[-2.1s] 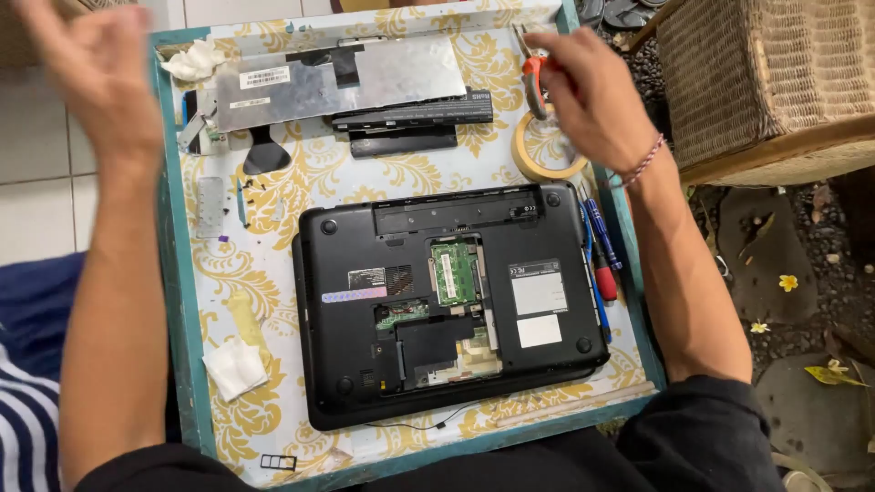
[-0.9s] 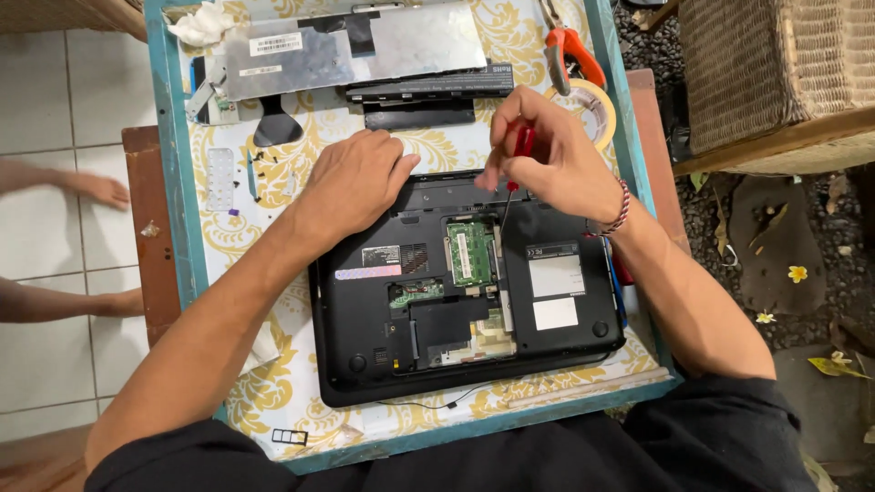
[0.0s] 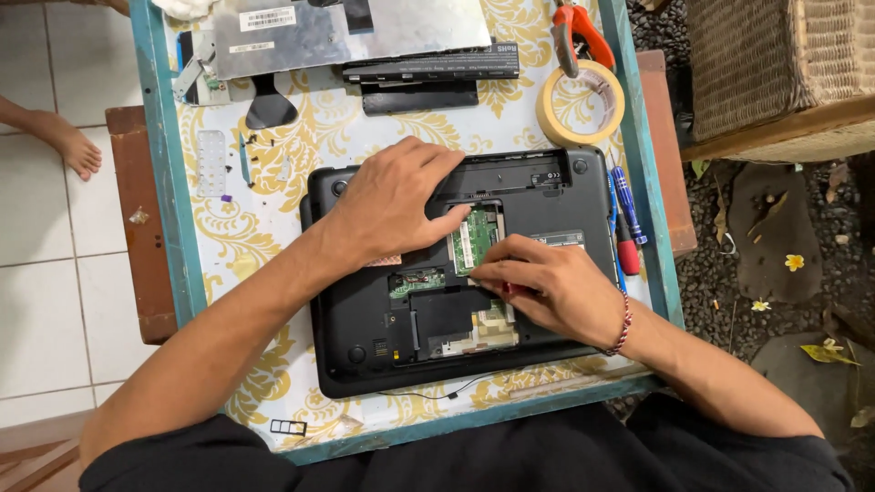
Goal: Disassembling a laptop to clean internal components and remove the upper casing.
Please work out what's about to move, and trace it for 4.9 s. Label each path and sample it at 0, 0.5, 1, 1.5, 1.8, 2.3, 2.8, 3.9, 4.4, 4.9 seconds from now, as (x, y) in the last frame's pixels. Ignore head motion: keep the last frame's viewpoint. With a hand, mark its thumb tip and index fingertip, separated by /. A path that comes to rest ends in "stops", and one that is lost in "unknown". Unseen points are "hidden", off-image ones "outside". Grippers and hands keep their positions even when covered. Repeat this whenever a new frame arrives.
small red-handled screwdriver: (510, 290) (509, 292) (532, 250) (537, 238) (536, 237) (535, 235) (535, 234) (523, 279) (523, 276) (538, 251)
green RAM module: (474, 242) (474, 242) (471, 239) (476, 243) (476, 241) (478, 239) (207, 80) (209, 97) stops
left hand: (464, 210)/(462, 161) (463, 211)/(467, 162) (472, 250)/(471, 184) (475, 268)/(471, 212) (472, 269)/(464, 208) (487, 272)/(493, 200) (240, 111)/(196, 42) (483, 211)/(479, 196) stops
right hand: (491, 282)/(477, 280) (491, 284)/(476, 284) (498, 250)/(503, 236) (508, 225)/(511, 214) (508, 223)/(511, 212) (510, 226)/(512, 211) (507, 227)/(516, 212) (502, 271)/(486, 269) (503, 274)/(493, 277) (513, 245)/(506, 239)

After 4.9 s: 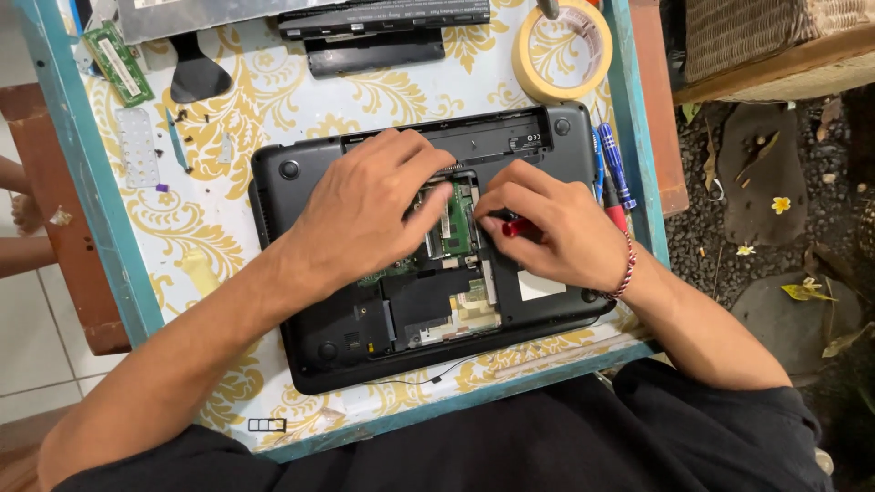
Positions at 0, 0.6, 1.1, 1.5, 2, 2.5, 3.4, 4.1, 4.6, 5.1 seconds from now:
small red-handled screwdriver: (515, 228) (513, 220) (545, 151) (443, 145) stops
green RAM module: (453, 221) (450, 221) (413, 132) (376, 104) (359, 83) (384, 99) (402, 117) (416, 122) stops
blue toothbrush: (599, 171) (599, 171) hidden hidden hidden (601, 160) (523, 66) (467, 136) (470, 130) (470, 137)
left hand: (447, 183)/(450, 170) (466, 246)/(452, 184) (413, 162)/(424, 86) (383, 109)/(379, 39) (357, 79)/(367, 37) (379, 104)/(393, 90) (396, 116)/(409, 88) (410, 150)/(425, 74) (418, 158)/(431, 94) (412, 155)/(425, 101)
right hand: (488, 222)/(480, 216) (489, 210)/(482, 204) (525, 160)/(515, 133) (440, 156)/(435, 138) (447, 112)/(451, 91) (606, 139)/(613, 137) (512, 60)/(517, 41) (468, 146)/(496, 145) (468, 136)/(512, 146) (466, 142)/(512, 153)

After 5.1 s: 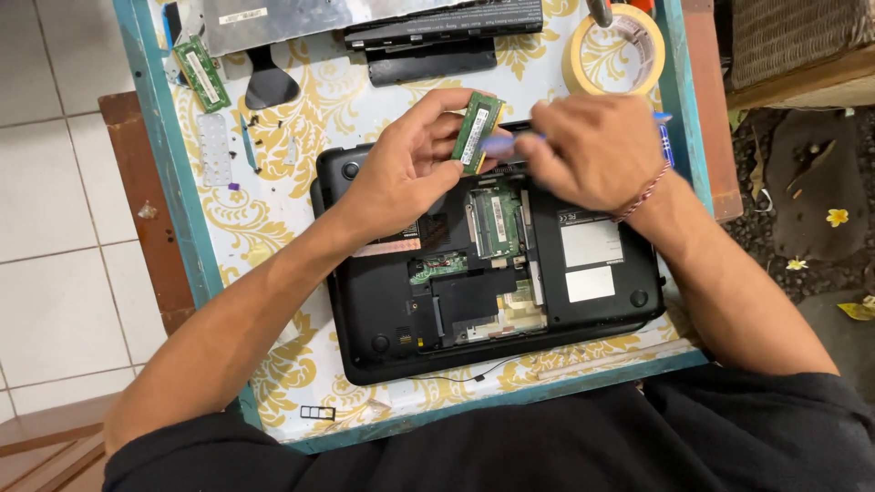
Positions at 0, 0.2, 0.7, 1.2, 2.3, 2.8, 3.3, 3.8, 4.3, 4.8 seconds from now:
green RAM module: (476, 133) (475, 133) (479, 136) (473, 132) (473, 123) (477, 126) (482, 131) (462, 131) (463, 118) (464, 121)
blue toothbrush: (524, 142) (514, 153) (518, 139) (523, 124) (504, 144) (541, 85) (544, 88) (524, 114) (521, 107) (509, 127)
left hand: (471, 159)/(487, 108) (467, 159)/(490, 108) (471, 159)/(493, 107) (455, 135)/(487, 100) (449, 130)/(484, 83) (452, 128)/(491, 82) (465, 130)/(492, 83) (458, 129)/(462, 91) (451, 120)/(463, 84) (450, 121)/(459, 97)
right hand: (521, 147)/(563, 157) (512, 148)/(551, 154) (518, 138)/(555, 151) (526, 119)/(566, 134) (508, 143)/(532, 130) (556, 84)/(576, 90) (558, 86)/(572, 91) (539, 113)/(538, 107) (535, 107)/(543, 108) (515, 131)/(524, 127)

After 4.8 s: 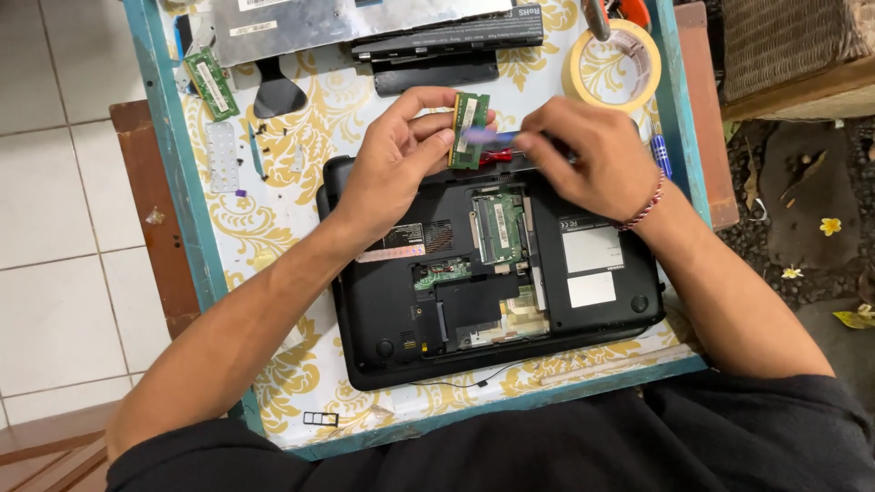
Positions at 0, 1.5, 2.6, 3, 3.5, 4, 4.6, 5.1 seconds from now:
blue toothbrush: (513, 137) (514, 128) (505, 148) (499, 155) (499, 154) (507, 153) (506, 140) (528, 126)
left hand: (456, 131)/(464, 108) (455, 151)/(486, 97) (463, 165)/(481, 93) (447, 141)/(470, 95) (458, 135)/(466, 97) (454, 125)/(466, 103) (453, 135)/(476, 105) (475, 149)/(474, 110)
right hand: (518, 141)/(527, 137) (524, 127)/(525, 123) (511, 149)/(523, 151) (507, 153)/(516, 152) (506, 154)/(510, 147) (515, 150)/(526, 144) (513, 141)/(531, 139) (538, 117)/(553, 126)

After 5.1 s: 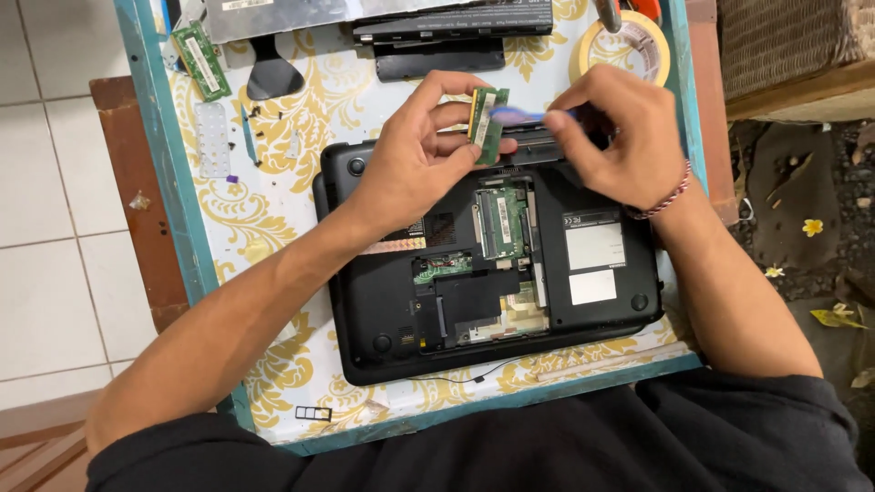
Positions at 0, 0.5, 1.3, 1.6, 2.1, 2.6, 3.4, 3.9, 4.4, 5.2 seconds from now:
green RAM module: (487, 126) (493, 132) (488, 121) (480, 111) (480, 114) (481, 119) (488, 118) (485, 113) (482, 108) (481, 116)
blue toothbrush: (539, 118) (522, 127) (514, 141) (513, 143) (524, 132) (526, 128) (519, 124) (524, 127) (514, 143) (547, 100)
left hand: (485, 140)/(486, 99) (483, 151)/(492, 109) (463, 142)/(491, 90) (458, 126)/(481, 80) (470, 121)/(479, 84) (469, 119)/(484, 85) (471, 140)/(498, 75) (460, 133)/(492, 69) (456, 126)/(484, 69) (471, 125)/(488, 82)
right hand: (550, 109)/(565, 119) (528, 125)/(542, 129) (519, 143)/(536, 140) (519, 142)/(537, 139) (529, 132)/(544, 131) (533, 129)/(548, 130) (528, 126)/(540, 127) (531, 129)/(541, 126) (520, 143)/(534, 139) (556, 98)/(565, 103)

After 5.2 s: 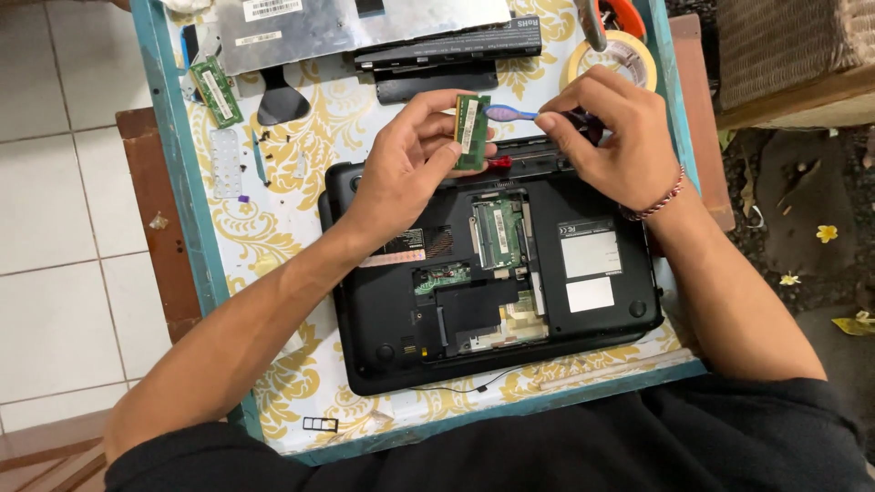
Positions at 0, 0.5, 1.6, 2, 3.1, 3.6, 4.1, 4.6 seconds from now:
green RAM module: (470, 133) (453, 135) (458, 131) (451, 125) (454, 129) (458, 135) (458, 130) (445, 118)
blue toothbrush: (533, 116) (527, 125) (525, 116) (507, 140) (510, 128) (517, 117) (500, 144) (500, 151)
left hand: (461, 142)/(476, 101) (445, 131)/(475, 98) (455, 136)/(492, 106) (450, 137)/(481, 98) (436, 116)/(485, 99) stops
right hand: (541, 114)/(552, 118) (535, 123)/(541, 119) (539, 120)/(545, 117) (527, 139)/(531, 132) (525, 131)/(529, 124) (534, 117)/(539, 111) (517, 144)/(517, 135) (519, 153)/(521, 141)

